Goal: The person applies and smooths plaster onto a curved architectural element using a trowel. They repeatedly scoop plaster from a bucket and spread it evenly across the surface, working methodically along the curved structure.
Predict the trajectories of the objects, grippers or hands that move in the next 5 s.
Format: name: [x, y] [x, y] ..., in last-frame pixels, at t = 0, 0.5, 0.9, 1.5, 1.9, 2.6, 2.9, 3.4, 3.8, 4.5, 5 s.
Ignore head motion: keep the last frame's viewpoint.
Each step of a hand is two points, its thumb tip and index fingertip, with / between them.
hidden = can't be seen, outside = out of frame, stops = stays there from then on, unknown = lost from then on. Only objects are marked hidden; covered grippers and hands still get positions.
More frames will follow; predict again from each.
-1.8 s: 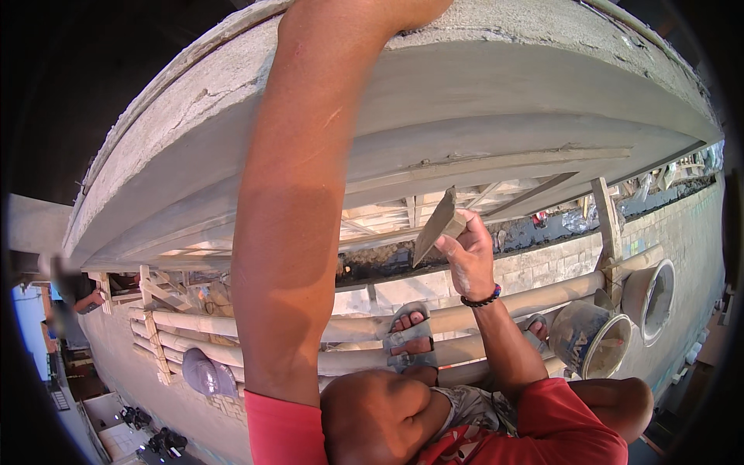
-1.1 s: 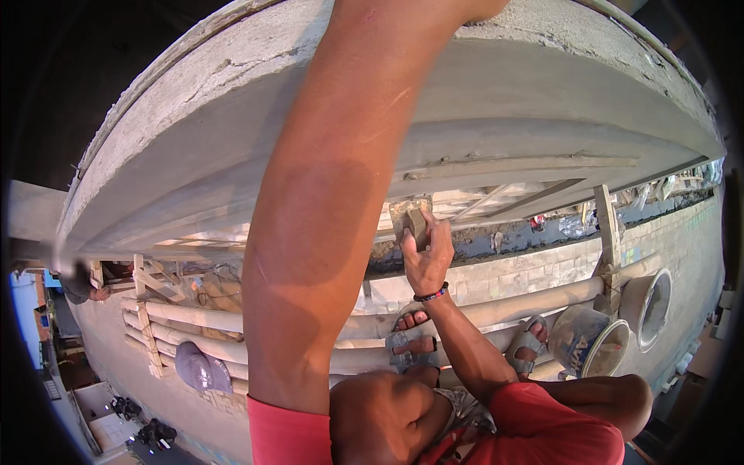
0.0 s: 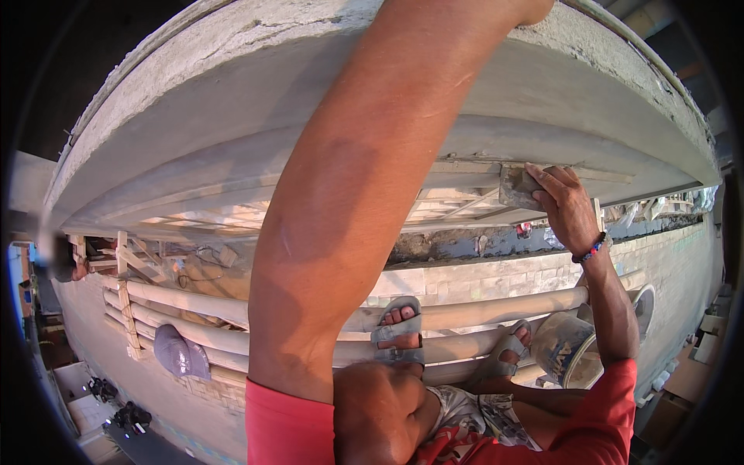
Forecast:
small rectangular plastering trowel with block handle: [520, 186] [409, 185] [547, 193] [481, 183] [464, 196] [598, 196] [507, 187] [479, 179] [499, 183] [451, 178] [445, 181]
left hand: outside outside outside outside outside outside outside outside outside outside/[501, 0] outside/[498, 12]
right hand: [537, 197]/[526, 165] [444, 193]/[415, 170] [559, 200]/[548, 176] [506, 190]/[487, 171] [495, 205]/[475, 186] [611, 206]/[604, 182] [533, 199]/[521, 177] [506, 188]/[489, 162] [526, 189]/[509, 166] [479, 184]/[461, 158] [475, 188]/[455, 164]

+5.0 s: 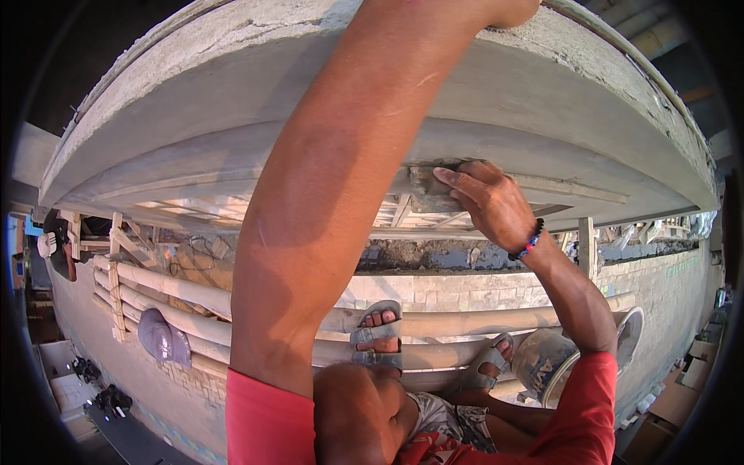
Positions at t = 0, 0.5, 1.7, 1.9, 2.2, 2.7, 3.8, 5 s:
small rectangular plastering trowel with block handle: [432, 187] [522, 199] [497, 196] [569, 201] [532, 205] [561, 200] [603, 208] [571, 198]
left hand: outside/[491, 20] outside outside outside outside outside outside outside
right hand: [463, 197]/[443, 171] [541, 210]/[530, 183] [525, 203]/[503, 181] [580, 212]/[573, 189] [556, 212]/[546, 191] [578, 207]/[569, 189] [612, 214]/[606, 195] [583, 204]/[576, 185]

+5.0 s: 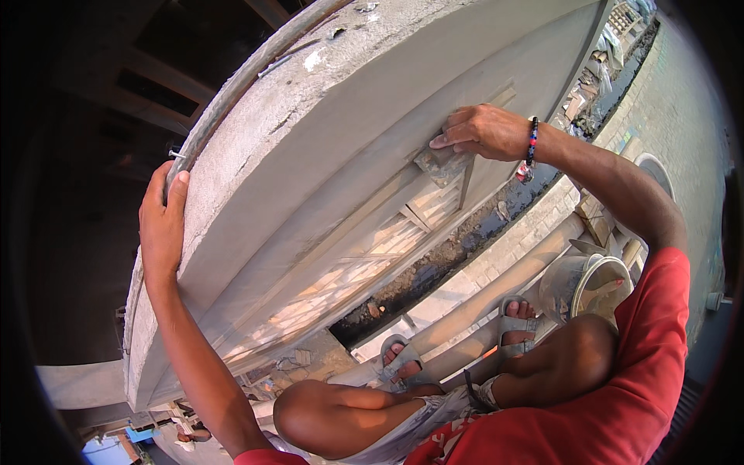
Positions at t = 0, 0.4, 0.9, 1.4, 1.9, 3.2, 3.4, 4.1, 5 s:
small rectangular plastering trowel with block handle: [441, 159] [486, 127] [423, 178] [523, 124] [474, 147] [384, 231] [482, 137] [495, 118] [467, 145]
right hand: [459, 150]/[434, 145] [499, 116]/[480, 110] [443, 166]/[418, 162] [538, 124]/[526, 102] [487, 148]/[485, 127] [412, 228]/[402, 205] [496, 140]/[493, 119] [508, 121]/[505, 103] [489, 146]/[483, 127]

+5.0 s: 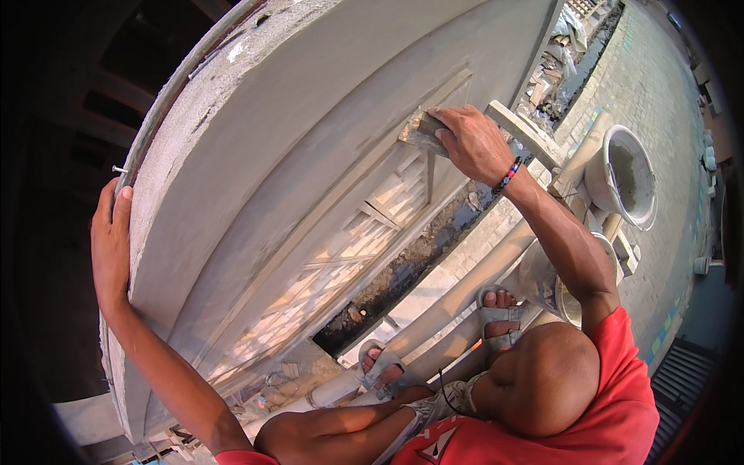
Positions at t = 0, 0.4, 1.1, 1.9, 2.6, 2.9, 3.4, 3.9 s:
small rectangular plastering trowel with block handle: [423, 131] [467, 84] [453, 99] [394, 197] [494, 130] [490, 105] [465, 121] [460, 135]
right hand: [446, 130]/[439, 111] [486, 85]/[478, 72] [459, 100]/[457, 84] [396, 195]/[398, 179] [502, 122]/[488, 116] [500, 97]/[489, 92] [474, 115]/[475, 103] [474, 120]/[471, 107]

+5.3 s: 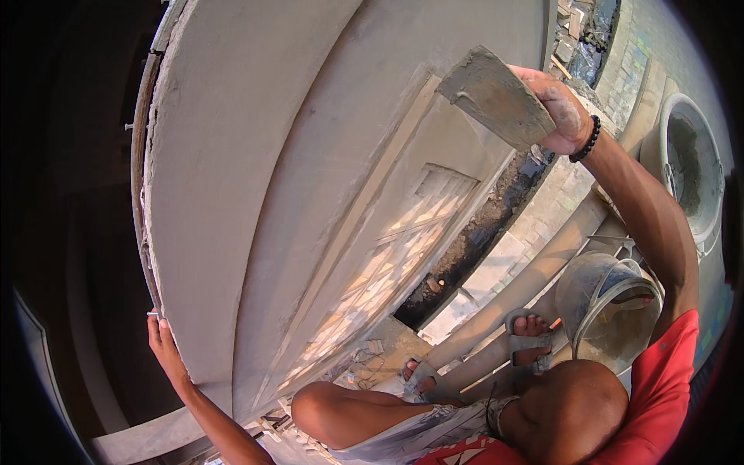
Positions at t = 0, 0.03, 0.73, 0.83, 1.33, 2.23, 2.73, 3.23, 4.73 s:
small rectangular plastering trowel with block handle: [496, 99] [495, 103] [416, 330] [418, 332] [416, 330] [499, 354] [643, 312] [610, 271] [616, 273]
left hand: [159, 315]/[160, 306] [159, 314]/[160, 305] [171, 295]/[169, 283] [172, 291]/[169, 278] [154, 308]/[154, 281] [175, 337]/[177, 321] [176, 331]/[179, 317] [180, 327]/[184, 317] [175, 340]/[185, 329]
right hand: [513, 84]/[478, 77] [510, 87]/[474, 79] [413, 323]/[397, 319] [417, 327]/[401, 321] [415, 327]/[399, 315] [505, 362]/[501, 332] [655, 308]/[652, 300] [613, 285]/[612, 267] [620, 291]/[626, 284]

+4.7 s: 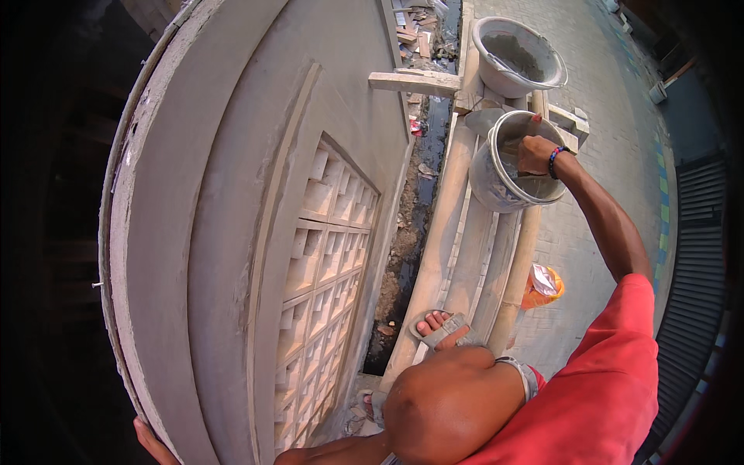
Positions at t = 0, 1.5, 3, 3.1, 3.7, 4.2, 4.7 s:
small rectangular plastering trowel with block handle: [513, 157] [285, 321] [277, 293] [269, 330] [310, 202] [280, 275] [280, 313]
right hand: [525, 164]/[527, 161] [298, 324]/[279, 315] [283, 275]/[260, 281] [275, 308]/[255, 318] [328, 206]/[301, 184] [290, 287]/[284, 265] [289, 321]/[279, 300]

